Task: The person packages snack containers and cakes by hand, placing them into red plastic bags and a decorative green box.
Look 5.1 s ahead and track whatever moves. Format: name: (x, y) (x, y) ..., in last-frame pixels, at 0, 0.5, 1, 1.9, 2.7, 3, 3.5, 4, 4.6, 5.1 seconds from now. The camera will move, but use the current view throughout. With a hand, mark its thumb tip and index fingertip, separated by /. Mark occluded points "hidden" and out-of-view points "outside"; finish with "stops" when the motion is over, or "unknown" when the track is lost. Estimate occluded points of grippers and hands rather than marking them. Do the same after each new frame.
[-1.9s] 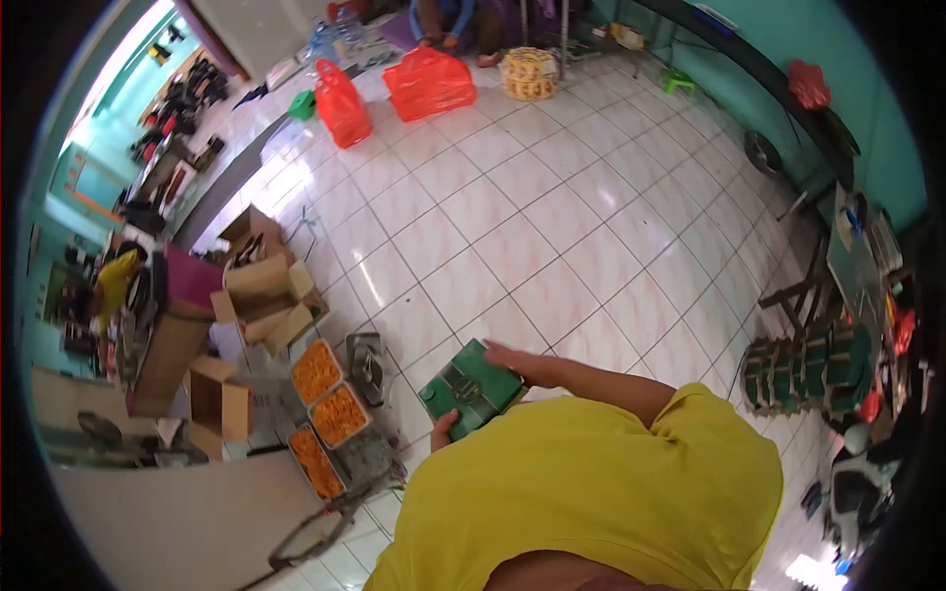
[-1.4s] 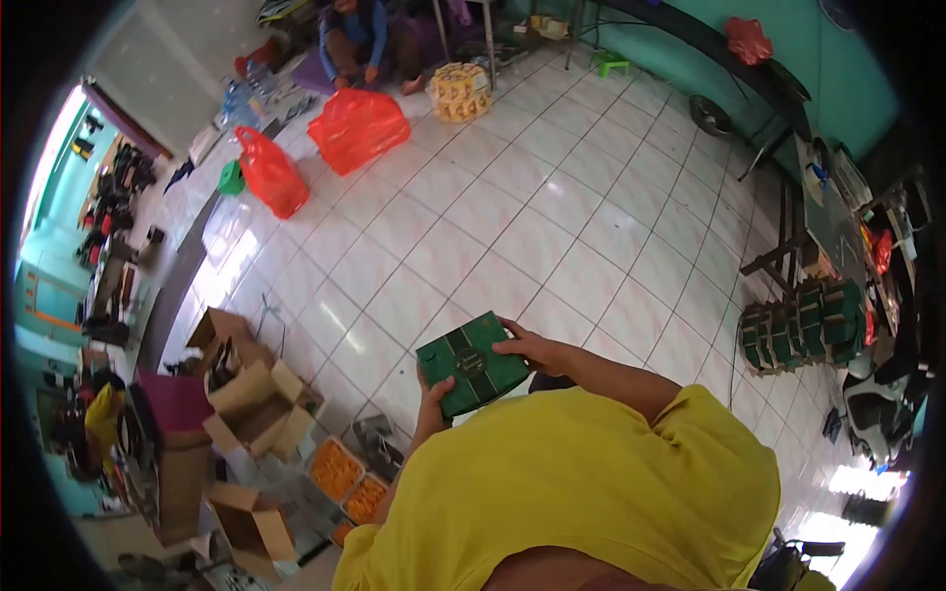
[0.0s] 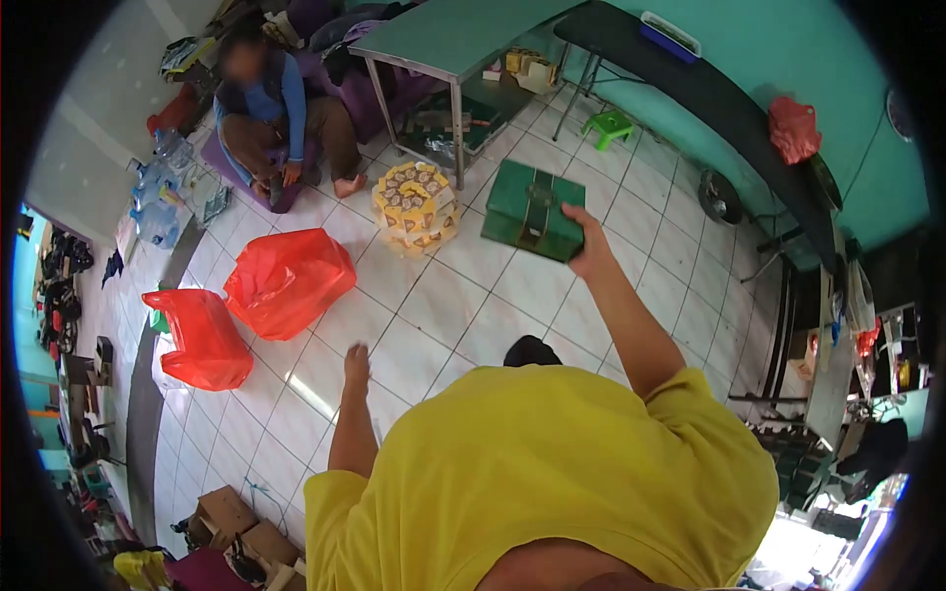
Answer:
green decorative box: (534, 211) (473, 55) (458, 47) stops
blue tape dispenser: (832, 330) (832, 330) (832, 330) (832, 330) (832, 330) (834, 333) (829, 237) (788, 335) (646, 329) (399, 431)
left hand: (364, 349)/(365, 349) (420, 414)/(417, 418) (472, 208)/(459, 205) (589, 242)/(579, 246) (752, 218)/(748, 215) (732, 287)/(722, 286) (814, 229)/(806, 223) (777, 345)/(766, 329) (587, 359)/(571, 351) (371, 462)/(352, 460)
right hand: (565, 205)/(555, 203) (483, 47)/(488, 51) (499, 56)/(501, 67) (705, 230)/(699, 236) (834, 330)/(834, 338) (828, 325)/(828, 333) (828, 257)/(831, 251) (783, 331)/(785, 327) (676, 315)/(663, 310) (419, 416)/(420, 418)

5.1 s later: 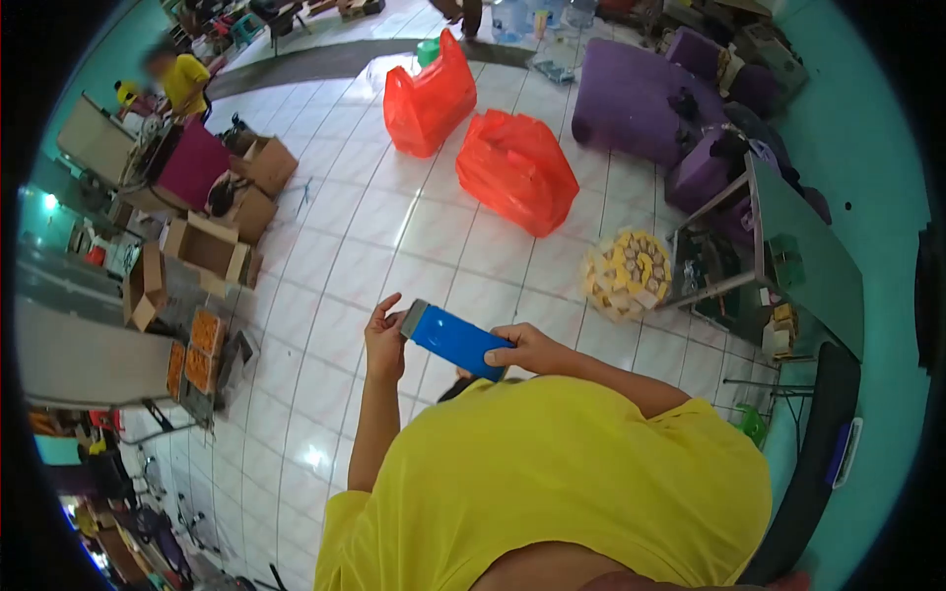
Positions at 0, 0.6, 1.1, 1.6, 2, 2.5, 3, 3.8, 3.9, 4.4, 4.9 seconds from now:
blue tape dispenser: (457, 340) (406, 102) (469, 33) (522, 47) (550, 58) (572, 26) (503, 30) (443, 35) (452, 46) (470, 59) (468, 74)
green plastic stool: (429, 52) (429, 52) (429, 52) (429, 52) (429, 52) (429, 52) (429, 52) (429, 52) (432, 51) (441, 57) (472, 65)
left hand: (406, 315)/(400, 295) (369, 111)/(363, 99) (344, 197)/(345, 203) (382, 46)/(373, 53) (431, 68)/(426, 71) (509, 39)/(501, 43) (497, 23)/(488, 34) (449, 25)/(452, 31) (459, 34)/(460, 39) (466, 44)/(465, 48) (465, 58)/(464, 62)
right hand: (487, 359)/(477, 357) (419, 116)/(417, 126) (462, 36)/(460, 43) (517, 46)/(519, 50) (543, 60)/(545, 65) (568, 24)/(571, 29) (508, 29)/(510, 34) (431, 34)/(432, 36) (430, 40)/(425, 42) (434, 48)/(420, 54) (446, 73)/(442, 75)

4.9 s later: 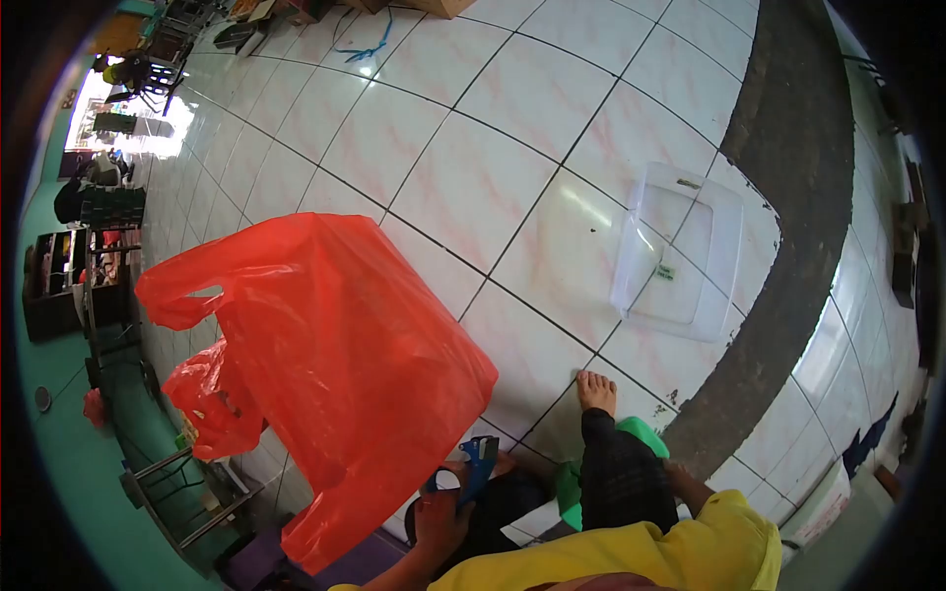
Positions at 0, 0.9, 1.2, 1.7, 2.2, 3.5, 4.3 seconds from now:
blue tape dispenser: (464, 473) (509, 412) (557, 433) (548, 254) (561, 269) (494, 474) (494, 474)
green plastic stool: (613, 470) (558, 448) stops
red plastic bag of containers: (347, 362) (347, 362) (347, 362) (337, 356) (323, 367) (376, 405) (397, 392)
left hand: (471, 508)/(457, 498) (533, 499)/(534, 473) (589, 538)/(550, 513) (351, 521)/(317, 511) (329, 551)/(306, 525) (250, 562)/(260, 567) (398, 527)/(374, 504)
right hand: (606, 411)/(612, 398) (633, 435)/(638, 427) (570, 551)/(550, 514) (551, 304)/(557, 290) (534, 300)/(543, 275) (270, 292)/(266, 295) (313, 461)/(270, 482)

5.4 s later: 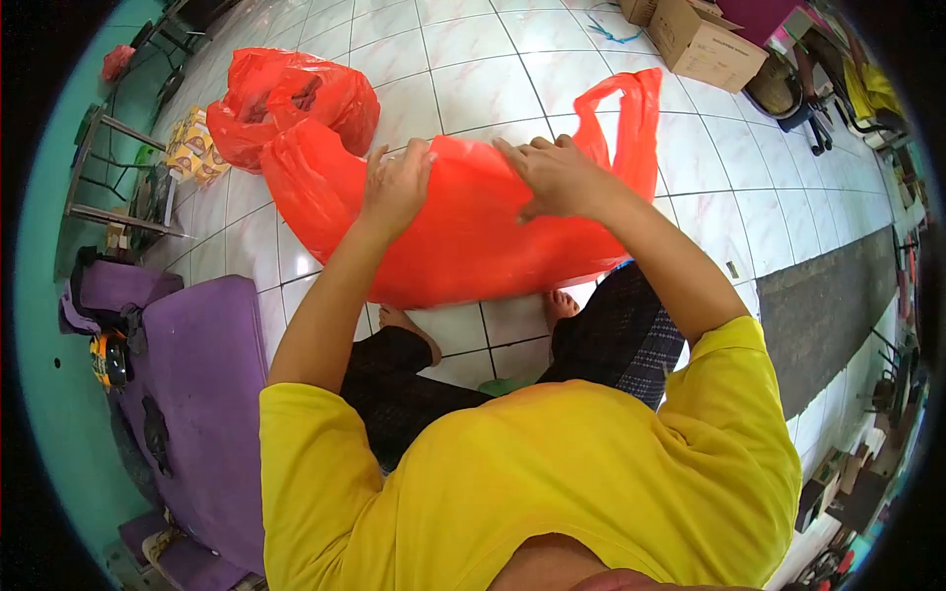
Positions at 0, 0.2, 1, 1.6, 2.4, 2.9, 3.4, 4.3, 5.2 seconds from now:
red plastic bag of containers: (466, 219) (469, 228) (480, 225) (482, 234) (471, 222) (482, 234) (477, 232) (487, 226) (505, 220)
left hand: (432, 161)/(424, 158) (402, 214)/(401, 182) (447, 182)/(435, 193) (463, 193)/(457, 202) (471, 216)/(470, 196) (467, 210)/(464, 209) (443, 200)/(420, 201) (475, 217)/(460, 214) (476, 218)/(467, 214)
right hand: (515, 202)/(511, 150) (556, 174)/(546, 168) (475, 194)/(462, 168) (481, 183)/(480, 168) (479, 213)/(472, 214) (578, 120)/(580, 114) (490, 205)/(495, 208) (490, 220)/(492, 216) (633, 249)/(647, 261)

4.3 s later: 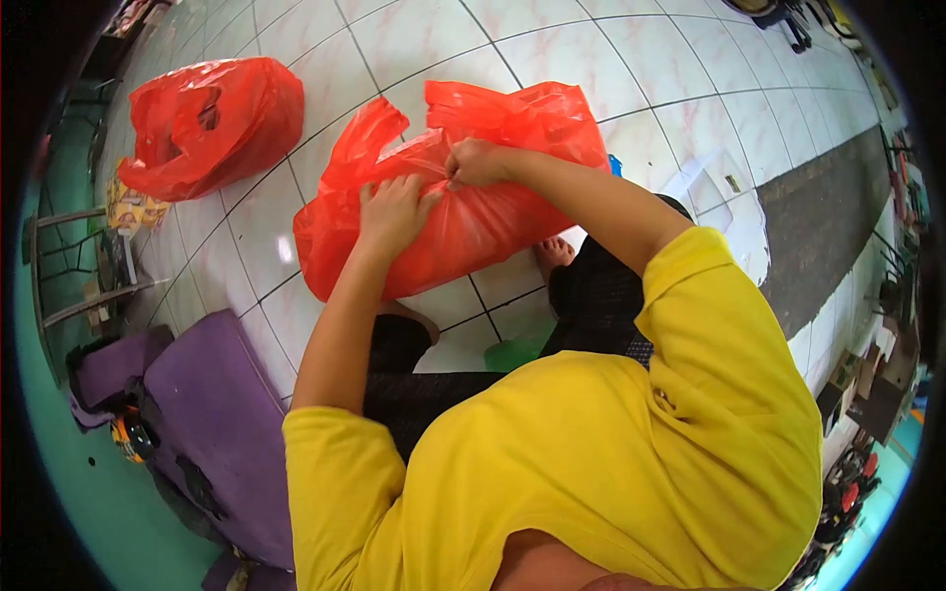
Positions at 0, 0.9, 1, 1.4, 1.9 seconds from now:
blue tape dispenser: (613, 165) (616, 190) (614, 189) (638, 174) (470, 227)
red plastic bag of containers: (451, 195) (470, 179) (461, 176) (444, 188) (406, 243)
left hand: (433, 193)/(414, 193) (435, 188)/(423, 187) (437, 189)/(424, 186) (432, 197)/(435, 189) (387, 169)/(432, 182)
right hand: (452, 188)/(453, 180) (624, 181)/(641, 189) (606, 214)/(621, 214) (650, 176)/(643, 180) (506, 278)/(492, 270)

